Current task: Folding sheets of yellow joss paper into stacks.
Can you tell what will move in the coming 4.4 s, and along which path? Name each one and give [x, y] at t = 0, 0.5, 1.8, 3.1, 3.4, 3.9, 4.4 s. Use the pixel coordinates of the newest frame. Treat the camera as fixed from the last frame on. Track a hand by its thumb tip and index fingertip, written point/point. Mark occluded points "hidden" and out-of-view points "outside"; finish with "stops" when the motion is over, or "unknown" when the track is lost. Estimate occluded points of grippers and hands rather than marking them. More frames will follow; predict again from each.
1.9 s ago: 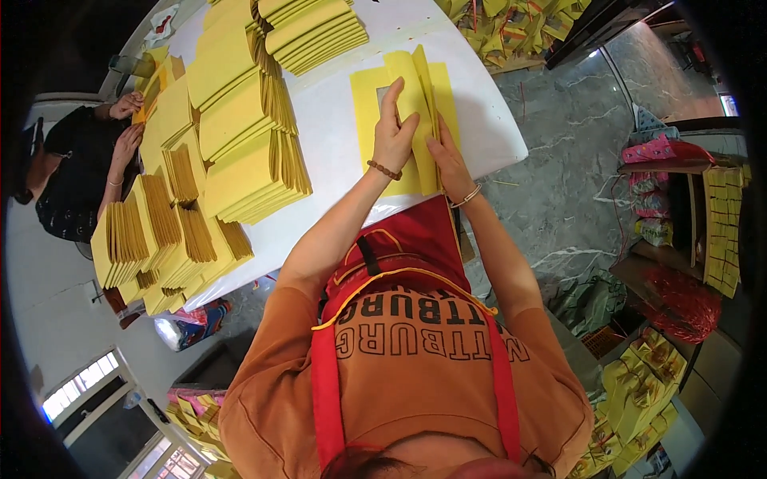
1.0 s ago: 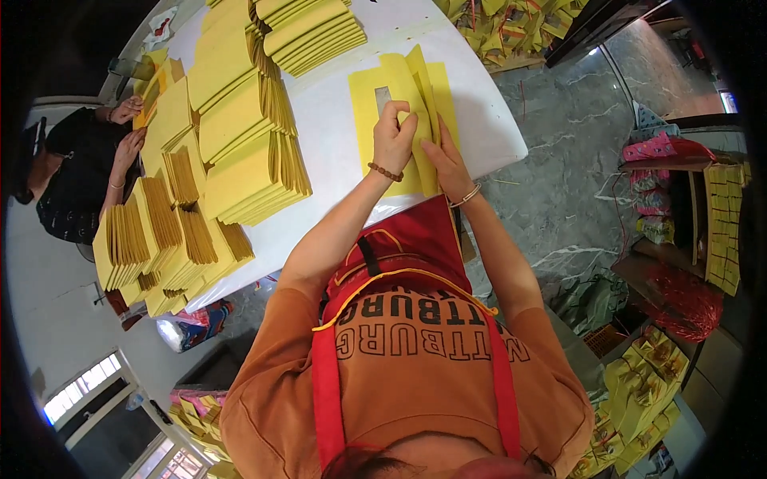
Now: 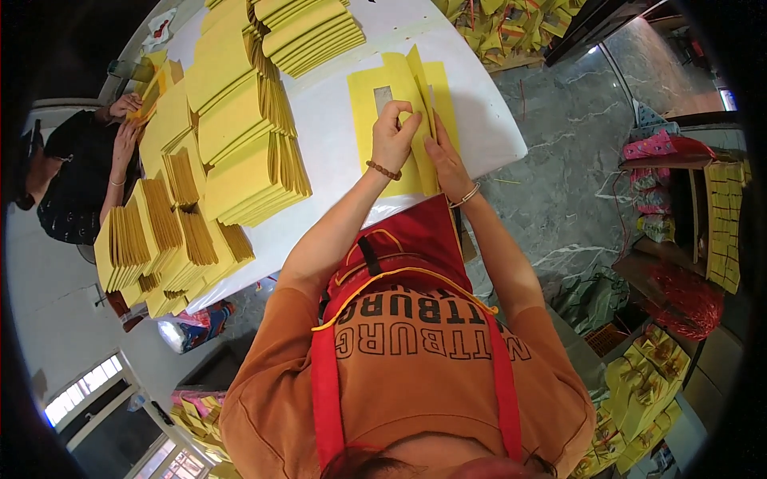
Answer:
left hand: [418, 119]/[413, 109] [425, 116]/[419, 100] [424, 117]/[417, 98] [425, 116]/[419, 101] [416, 115]/[414, 113] [409, 113]/[406, 109] [410, 112]/[393, 87]
right hand: [425, 140]/[432, 111] [418, 144]/[432, 111] [423, 142]/[432, 111] [427, 140]/[432, 112] [436, 133]/[429, 111] [438, 131]/[434, 107] [431, 125]/[440, 111]

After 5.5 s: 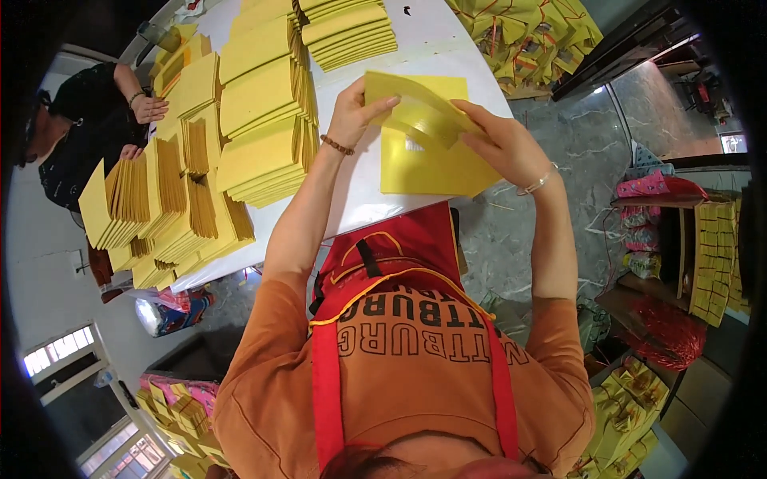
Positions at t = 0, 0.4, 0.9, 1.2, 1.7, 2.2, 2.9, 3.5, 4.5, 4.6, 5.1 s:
bunch of yellow joss paper sheets: [428, 117] [434, 132] [434, 122] [452, 108] [453, 136] [435, 178] [432, 150] stops
left hand: [396, 101]/[392, 82] [389, 121]/[385, 102] [388, 122]/[387, 101] [371, 118]/[368, 90] [411, 163]/[433, 148] [390, 186]/[405, 175] [393, 153]/[386, 161] [391, 148]/[383, 154] [450, 167]/[452, 139] [451, 170]/[451, 141] [431, 160]/[437, 127]
right hand: [472, 138]/[459, 106] [513, 171]/[525, 126] [487, 146]/[486, 128] [502, 135]/[497, 123] [497, 172]/[483, 155] [472, 191]/[470, 180] [467, 156]/[469, 155] [468, 151]/[471, 153] [465, 149]/[470, 153] [467, 148]/[471, 151] [419, 189]/[431, 152]

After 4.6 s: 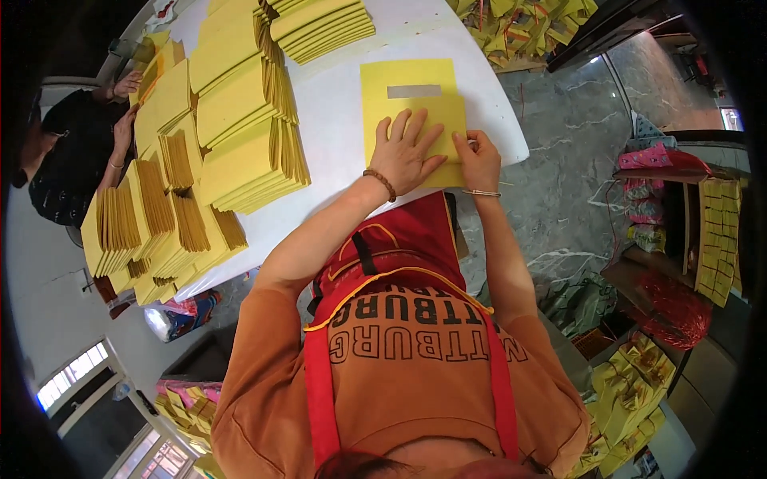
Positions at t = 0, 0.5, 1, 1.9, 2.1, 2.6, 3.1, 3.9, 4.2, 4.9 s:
bunch of yellow joss paper sheets: [416, 141] [417, 140] [416, 141] [407, 66] outside [317, 1] [319, 6] [314, 7] [317, 14] [317, 14]
bunch of yellow joss paper sheets: [412, 89] [412, 89] [412, 89] [412, 89] [412, 89] [412, 89] [412, 89] [411, 122] stops
left hand: [441, 159]/[439, 128] [420, 150]/[423, 114] [411, 153]/[416, 119] [370, 89]/[387, 65] [308, 15]/outside [314, 20]/[317, 9] [330, 27]/[336, 10] [325, 32]/[330, 0] [406, 104]/[414, 94] [411, 123]/[417, 120]
right hand: [457, 134]/[462, 136] [408, 184]/[418, 143] [399, 187]/[402, 150] [450, 148]/[464, 117] [426, 161]/[436, 131] [427, 163]/[436, 133] [427, 164]/[436, 134] [443, 157]/[461, 130] [445, 149]/[462, 126] [438, 149]/[459, 124]

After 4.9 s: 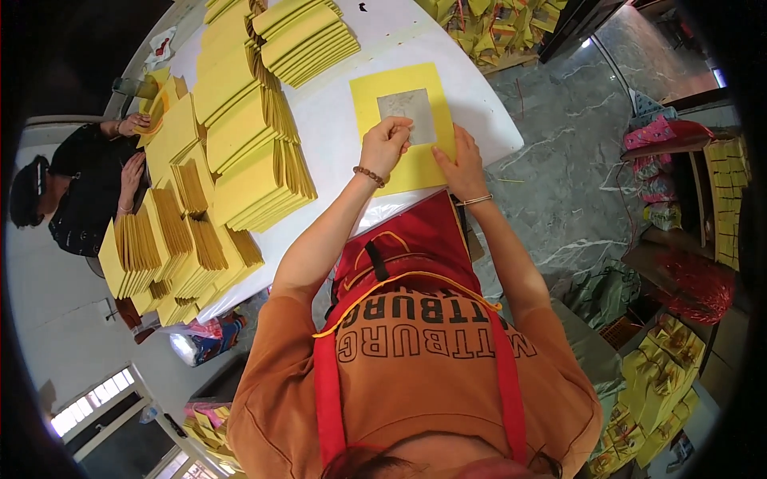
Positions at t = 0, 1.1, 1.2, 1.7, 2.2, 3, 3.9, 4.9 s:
left hand: [406, 129]/[411, 126] [413, 114]/[406, 106] [413, 116]/[412, 118] [407, 121]/[408, 122] [406, 109]/[411, 110] [418, 119]/[417, 110] [414, 120]/[410, 102] [417, 124]/[412, 105]
right hand: [434, 151]/[452, 124] [407, 168]/[416, 128] [408, 168]/[413, 130] [425, 127]/[426, 110] [409, 131]/[422, 109] [396, 161]/[420, 110] [392, 167]/[425, 110] [394, 168]/[424, 111]

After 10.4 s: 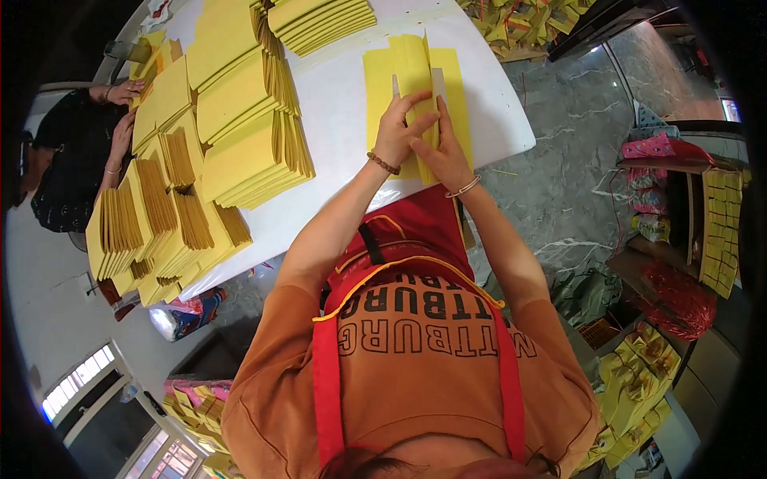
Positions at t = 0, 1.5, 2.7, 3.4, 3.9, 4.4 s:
left hand: [432, 114]/[429, 96] [407, 105]/[404, 80] [426, 107]/[426, 107] [424, 110]/[421, 112] [413, 99]/[414, 84] [379, 86]/[352, 39]
right hand: [407, 141]/[440, 99] [425, 130]/[438, 99] [438, 127]/[436, 106] [415, 142]/[434, 99] [452, 106]/[439, 97] [447, 111]/[434, 89]

